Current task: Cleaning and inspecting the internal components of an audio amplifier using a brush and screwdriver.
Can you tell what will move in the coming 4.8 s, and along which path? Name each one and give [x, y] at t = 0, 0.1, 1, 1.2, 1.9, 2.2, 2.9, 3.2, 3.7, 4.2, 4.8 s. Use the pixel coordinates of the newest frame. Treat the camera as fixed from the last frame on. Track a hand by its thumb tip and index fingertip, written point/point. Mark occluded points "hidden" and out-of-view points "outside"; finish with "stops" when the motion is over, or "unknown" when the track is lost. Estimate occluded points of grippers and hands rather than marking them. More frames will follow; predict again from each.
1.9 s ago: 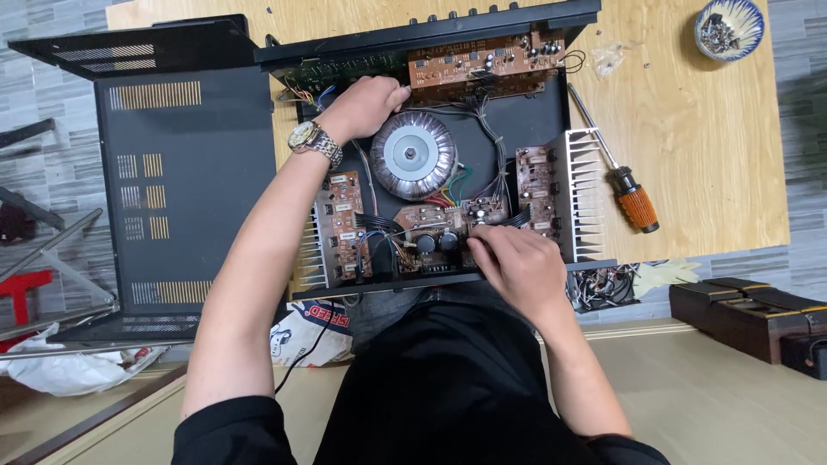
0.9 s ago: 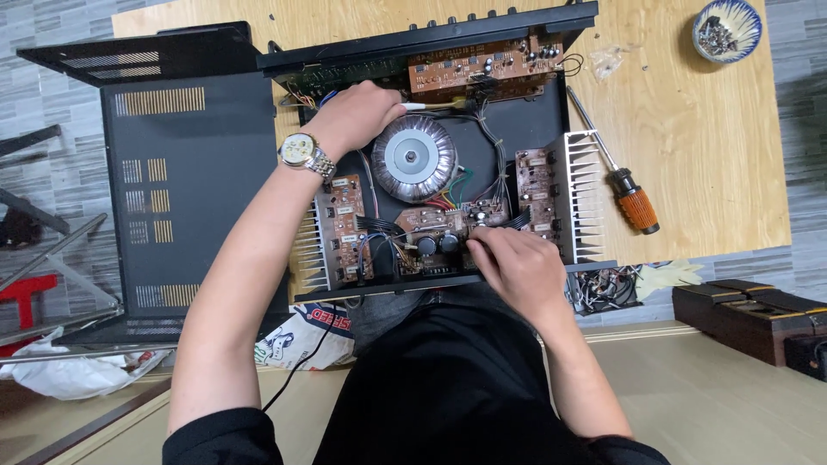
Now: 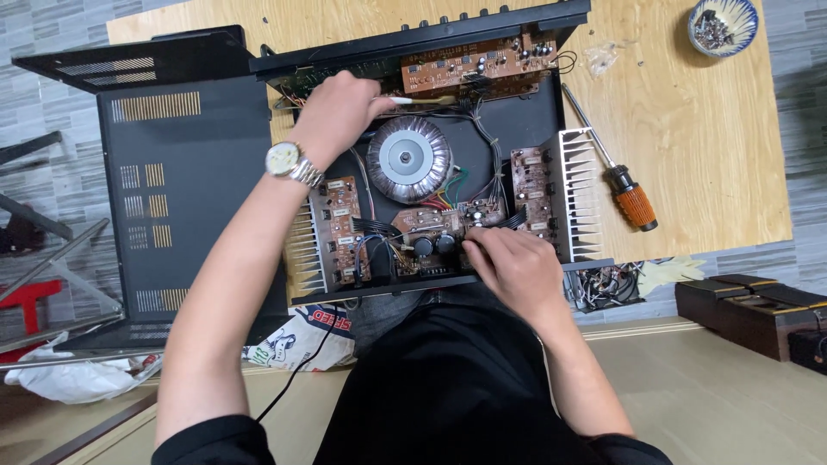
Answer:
white-handled toothbrush with yellow head: [406, 101] [391, 106] [429, 206] [445, 220] [728, 123] [617, 110] [528, 91] [538, 92] [532, 88] [553, 94] [540, 86]
left hand: [397, 106]/[364, 118] [382, 112]/[351, 117] [383, 247]/[389, 231] [419, 262]/[422, 250] [411, 242]/[415, 234] [424, 244]/[419, 236] [427, 246]/[419, 238] stops
right hand: [465, 244]/[470, 237] [466, 242]/[472, 237] [466, 243]/[464, 238] [454, 262]/[463, 241] [723, 154]/[706, 143] [643, 117]/[639, 121] [555, 104]/[566, 88] [571, 101]/[577, 98] [583, 90]/[580, 94] [601, 113]/[592, 104] [586, 104]/[584, 98]

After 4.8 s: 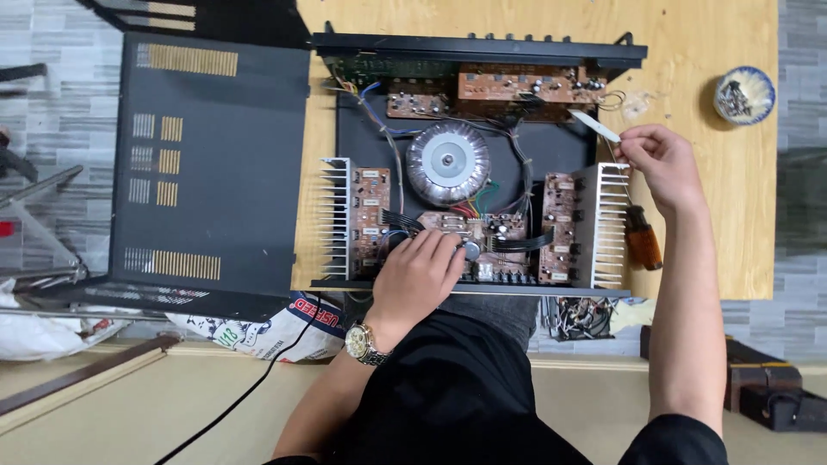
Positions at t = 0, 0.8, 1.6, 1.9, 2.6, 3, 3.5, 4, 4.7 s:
white-handled toothbrush with yellow head: [581, 118] [590, 114] [591, 112] [595, 112] [600, 113] [592, 113] hidden hidden [562, 167]
left hand: [462, 250]/[456, 246] [458, 259]/[447, 259] [458, 260]/[448, 256] [457, 260]/[447, 259] [455, 258]/[447, 259] [456, 258]/[444, 261] [460, 258]/[450, 255] [457, 257]/[447, 259] [457, 259]/[444, 262]
right hand: [622, 143]/[621, 137] [607, 125]/[602, 132] [614, 124]/[609, 140] [623, 126]/[616, 141] [627, 129]/[616, 135] [614, 124]/[605, 126] unknown

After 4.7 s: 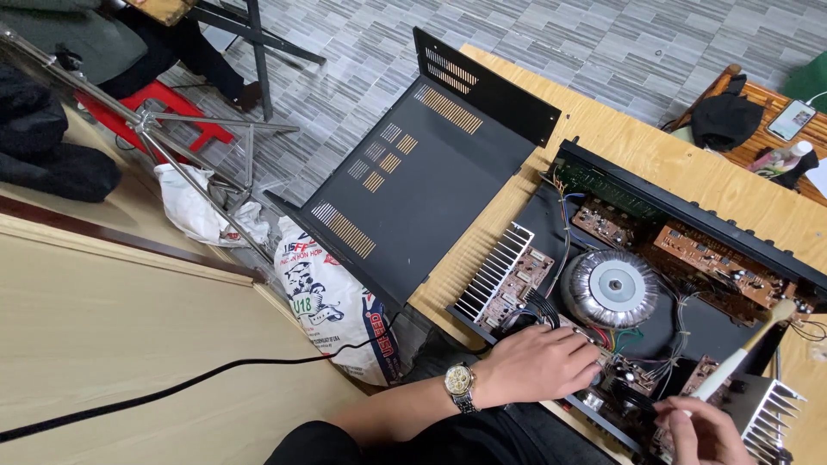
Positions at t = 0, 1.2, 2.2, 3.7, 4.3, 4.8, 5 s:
white-handled toothbrush with yellow head: [742, 354] [731, 351] [728, 355] [722, 354] stops
right hand: [674, 408]/[672, 399] [664, 393]/[664, 385] [661, 393]/[658, 386] [660, 390]/[657, 383] stops

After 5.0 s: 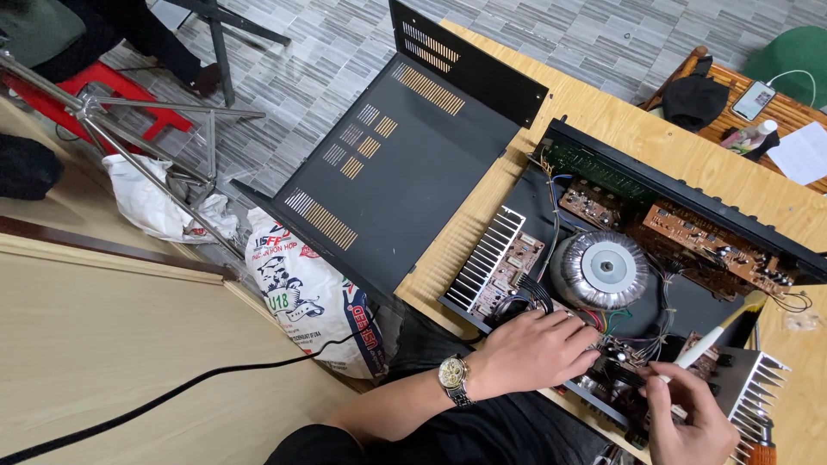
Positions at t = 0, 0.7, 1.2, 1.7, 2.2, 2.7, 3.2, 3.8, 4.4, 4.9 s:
white-handled toothbrush with yellow head: [717, 332] [716, 331] [714, 331] [715, 332] [707, 331] [668, 314] [603, 348] [624, 339] [789, 372] [769, 328]
left hand: [597, 353]/[585, 342] [597, 353]/[585, 340] [597, 352]/[584, 340] [597, 353]/[586, 340] [600, 355]/[594, 337] [590, 359]/[588, 340] [592, 356]/[619, 331] [599, 362]/[632, 333] [598, 360]/[609, 337] [599, 364]/[606, 335]
right hand: [658, 371]/[652, 362] [657, 371]/[651, 362] [656, 371]/[649, 363] [657, 371]/[648, 364] [641, 378]/[642, 370] [652, 378]/[636, 364] [648, 388]/[623, 388] [668, 402]/[668, 387] [812, 418]/[794, 410] [782, 364]/[771, 359]

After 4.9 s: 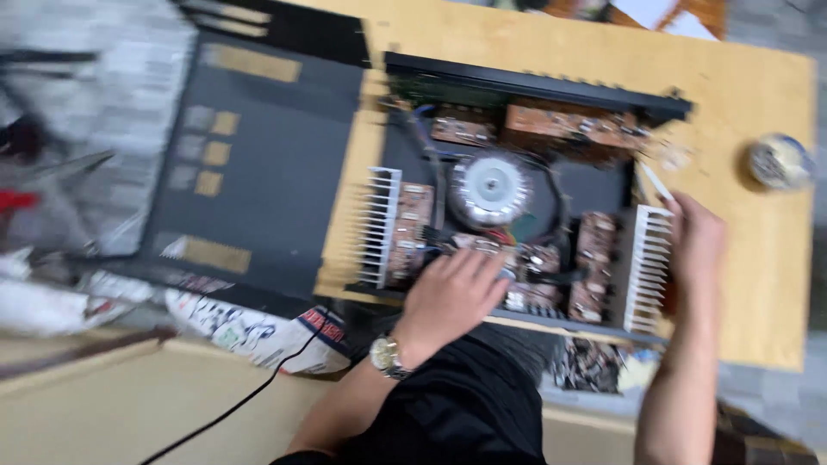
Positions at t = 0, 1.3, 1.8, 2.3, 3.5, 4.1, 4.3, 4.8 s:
white-handled toothbrush with yellow head: [650, 176] hidden hidden [644, 178] [633, 173] [628, 169] stops
left hand: [509, 282]/[508, 251] [500, 283]/[490, 264] [499, 286]/[490, 263] [500, 289]/[494, 265] [499, 291]/[498, 261] stops

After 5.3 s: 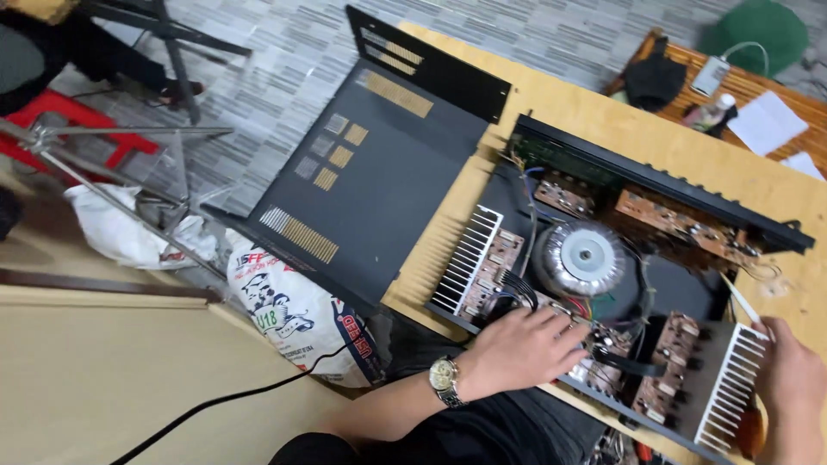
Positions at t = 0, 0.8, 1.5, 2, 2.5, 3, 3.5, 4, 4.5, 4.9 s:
white-handled toothbrush with yellow head: [737, 294] [735, 294] [740, 298] [729, 283] [722, 281] [768, 307] [728, 304] [708, 275] [714, 275] [707, 269]
right hand: [755, 324]/[756, 327] [756, 335]/[753, 324] [753, 329]/[752, 326] [743, 310]/[743, 326] [733, 311]/[741, 310] [789, 341]/[794, 343] [760, 344]/[761, 343] [732, 308]/[743, 309] [740, 310]/[749, 311] [728, 298]/[741, 306]

